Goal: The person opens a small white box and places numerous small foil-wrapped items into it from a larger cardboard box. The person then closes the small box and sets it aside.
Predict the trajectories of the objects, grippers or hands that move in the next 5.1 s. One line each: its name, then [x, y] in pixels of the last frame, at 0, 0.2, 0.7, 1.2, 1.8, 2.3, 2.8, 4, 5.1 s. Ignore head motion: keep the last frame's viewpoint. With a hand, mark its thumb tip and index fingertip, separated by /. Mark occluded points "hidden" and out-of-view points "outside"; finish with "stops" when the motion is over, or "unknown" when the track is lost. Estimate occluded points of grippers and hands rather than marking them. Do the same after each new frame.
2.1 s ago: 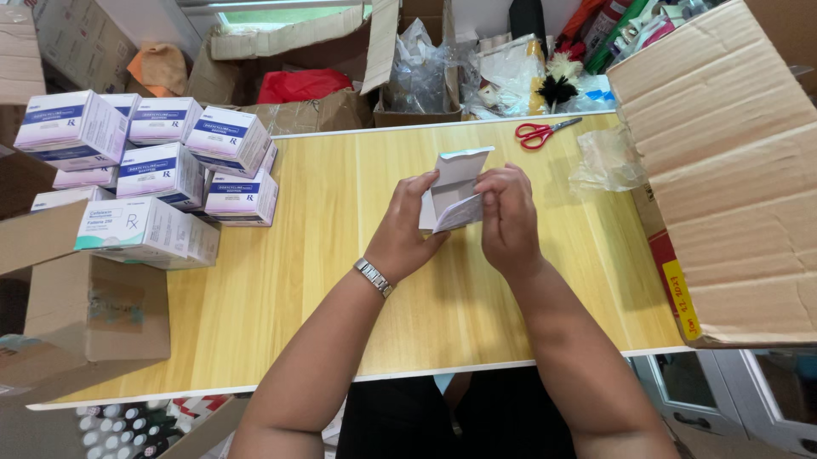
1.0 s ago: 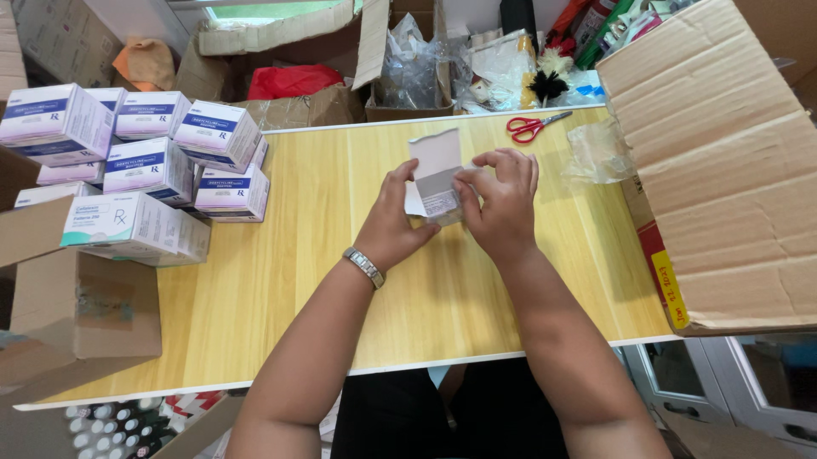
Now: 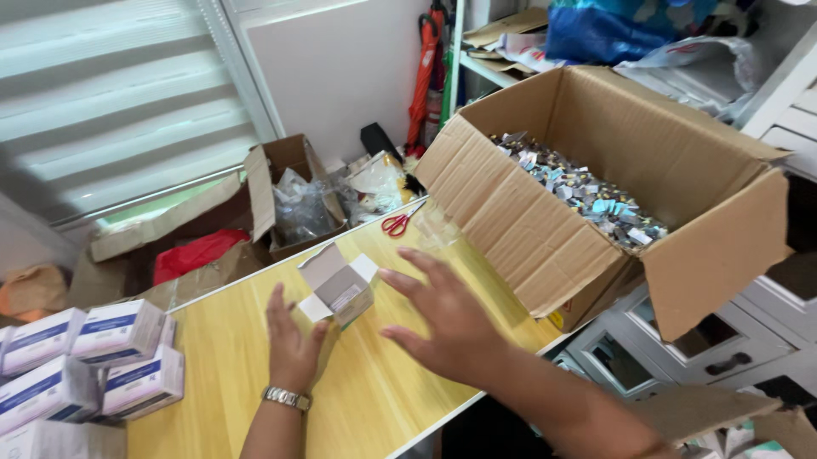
bunch of small foil-wrapped items: hidden hidden hidden [585, 173] [606, 161] [602, 163] [462, 206] [354, 354] [348, 353]
handful of small foil-wrapped items: hidden hidden hidden hidden hidden [541, 120] [364, 290] hidden hidden
left hand: [328, 321]/[280, 285] [299, 315]/[246, 290] [296, 318]/[247, 305] [545, 190]/[537, 184] [534, 242]/[536, 228] [564, 112]/[546, 120] [367, 273]/[366, 281] [344, 434]/[319, 359] [338, 339]/[341, 327]
right hand: [390, 331]/[393, 275] [549, 183]/[556, 152] [569, 242]/[552, 204] [574, 193]/[575, 183] [587, 179]/[590, 167] [580, 180]/[586, 173] [445, 209]/[449, 200] [393, 305]/[381, 300] [367, 337]/[366, 321]

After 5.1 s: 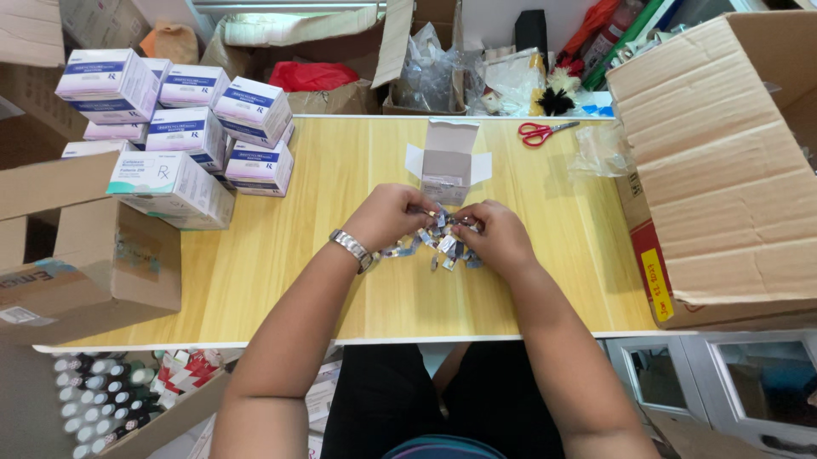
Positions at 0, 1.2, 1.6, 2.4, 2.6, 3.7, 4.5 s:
left hand: [429, 222]/[434, 213] [452, 176]/[458, 146] [446, 207]/[399, 118] [401, 268]/[406, 228] [408, 252]/[406, 240] [414, 239]/[415, 232] [454, 162]/[461, 130]
right hand: [453, 233]/[458, 219] [467, 220]/[467, 213] [459, 162]/[463, 145] [443, 217]/[440, 207] [455, 197]/[452, 188] [447, 219]/[443, 215] [465, 200]/[464, 195]

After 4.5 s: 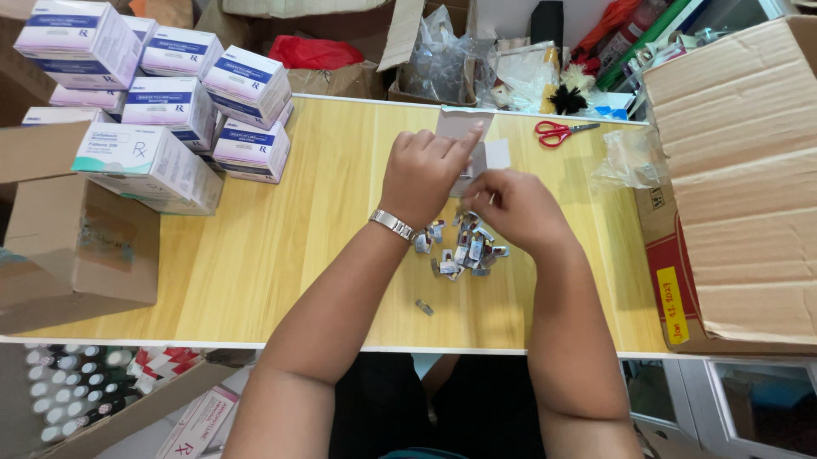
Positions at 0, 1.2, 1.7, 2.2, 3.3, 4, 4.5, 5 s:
bunch of small foil-wrapped items: [465, 247] [465, 247] [465, 247] [465, 247] [465, 247] [465, 254] [436, 241] [442, 239]
left hand: [466, 160]/[478, 127] [427, 224]/[434, 221] [450, 157]/[446, 154] [430, 195]/[427, 185] [443, 163]/[435, 151] [425, 289]/[410, 219] [416, 243]/[421, 217] [437, 242]/[436, 205]
right hand: [475, 203]/[474, 197] [462, 185]/[463, 168] [463, 215]/[460, 203] [435, 245]/[425, 221] [462, 200]/[459, 193] [446, 287]/[482, 217] [427, 260]/[438, 223] [426, 295]/[427, 283]

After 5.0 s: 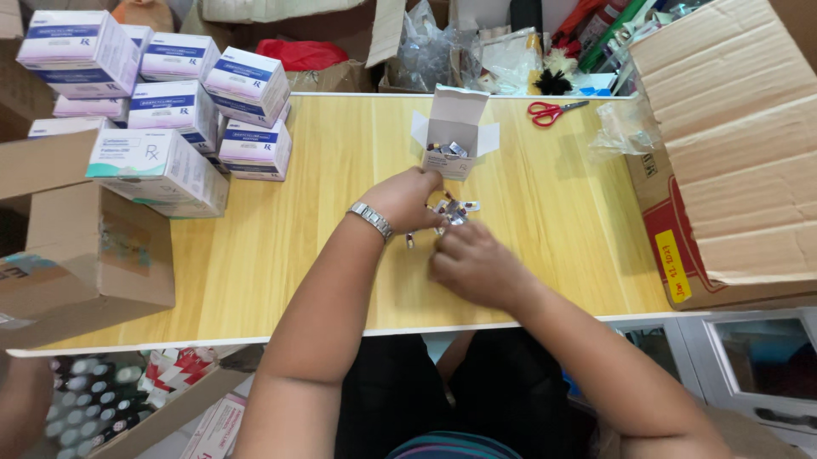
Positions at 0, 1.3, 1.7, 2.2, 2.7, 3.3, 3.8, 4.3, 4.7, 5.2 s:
bunch of small foil-wrapped items: [452, 213] [481, 200] stops
left hand: [443, 224]/[439, 189] [432, 222]/[434, 216] [443, 191]/[440, 185] [456, 158]/[458, 145] [447, 174]/[441, 126] [438, 245]/[442, 199] [437, 198]/[436, 196] [445, 153]/[444, 144] [446, 145]/[455, 126] [433, 192]/[423, 179]
right hand: [436, 276]/[436, 263] [466, 222]/[466, 192] [454, 224]/[450, 206] [455, 219]/[451, 212] [471, 133]/[474, 127] [466, 233]/[465, 189] [461, 205]/[458, 200] [497, 151]/[501, 134] [449, 204]/[446, 188] [440, 217]/[436, 207]

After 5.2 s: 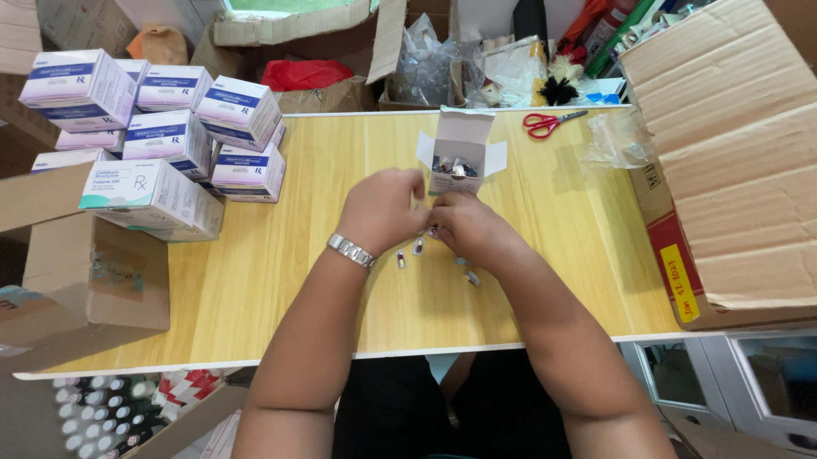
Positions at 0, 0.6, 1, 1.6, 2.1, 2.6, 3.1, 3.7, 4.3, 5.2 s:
left hand: [424, 211]/[414, 199] [420, 239]/[421, 233] [436, 218]/[438, 209] [440, 194]/[436, 191] [431, 231]/[424, 225] [441, 208]/[437, 203] [450, 183]/[443, 181] [430, 222]/[424, 218] [447, 197]/[439, 195] [430, 248]/[437, 249]
right hand: [433, 235]/[428, 225] [469, 161]/[467, 149] [470, 253]/[464, 225] [459, 221]/[452, 219] [458, 193]/[465, 186] [468, 250]/[474, 242] [466, 199]/[470, 191] [473, 259]/[475, 244] [476, 186]/[484, 172] [458, 259]/[456, 250]

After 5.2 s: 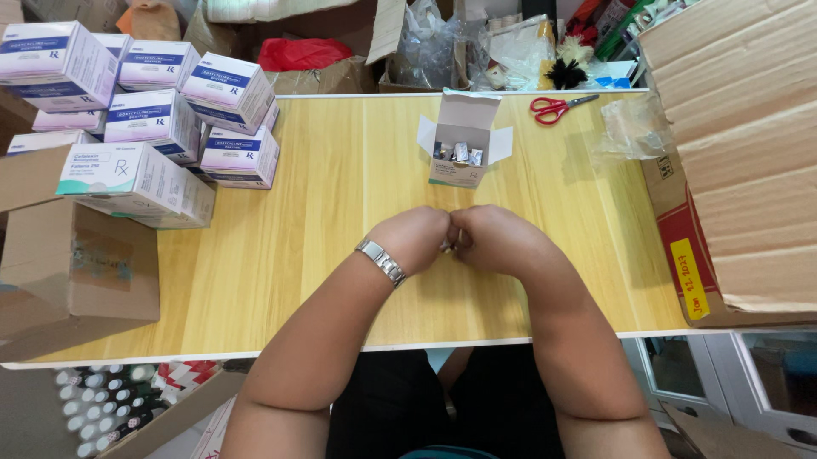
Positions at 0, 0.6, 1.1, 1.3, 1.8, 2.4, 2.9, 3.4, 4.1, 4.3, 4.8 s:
left hand: [429, 242]/[437, 243] [433, 234]/[432, 227] [429, 228]/[434, 216] [432, 195]/[431, 187] [434, 206]/[446, 196] [449, 166]/[449, 161] [442, 237]/[437, 230] [445, 173]/[443, 171] [461, 200]/[454, 199] stops
right hand: [458, 253]/[456, 244] [482, 180]/[486, 175] [475, 168]/[480, 160] [472, 214]/[468, 199] [472, 218]/[479, 214] [465, 212]/[464, 212] [477, 169]/[480, 164] [481, 165]/[482, 161] outside outside [759, 221]/[757, 203]

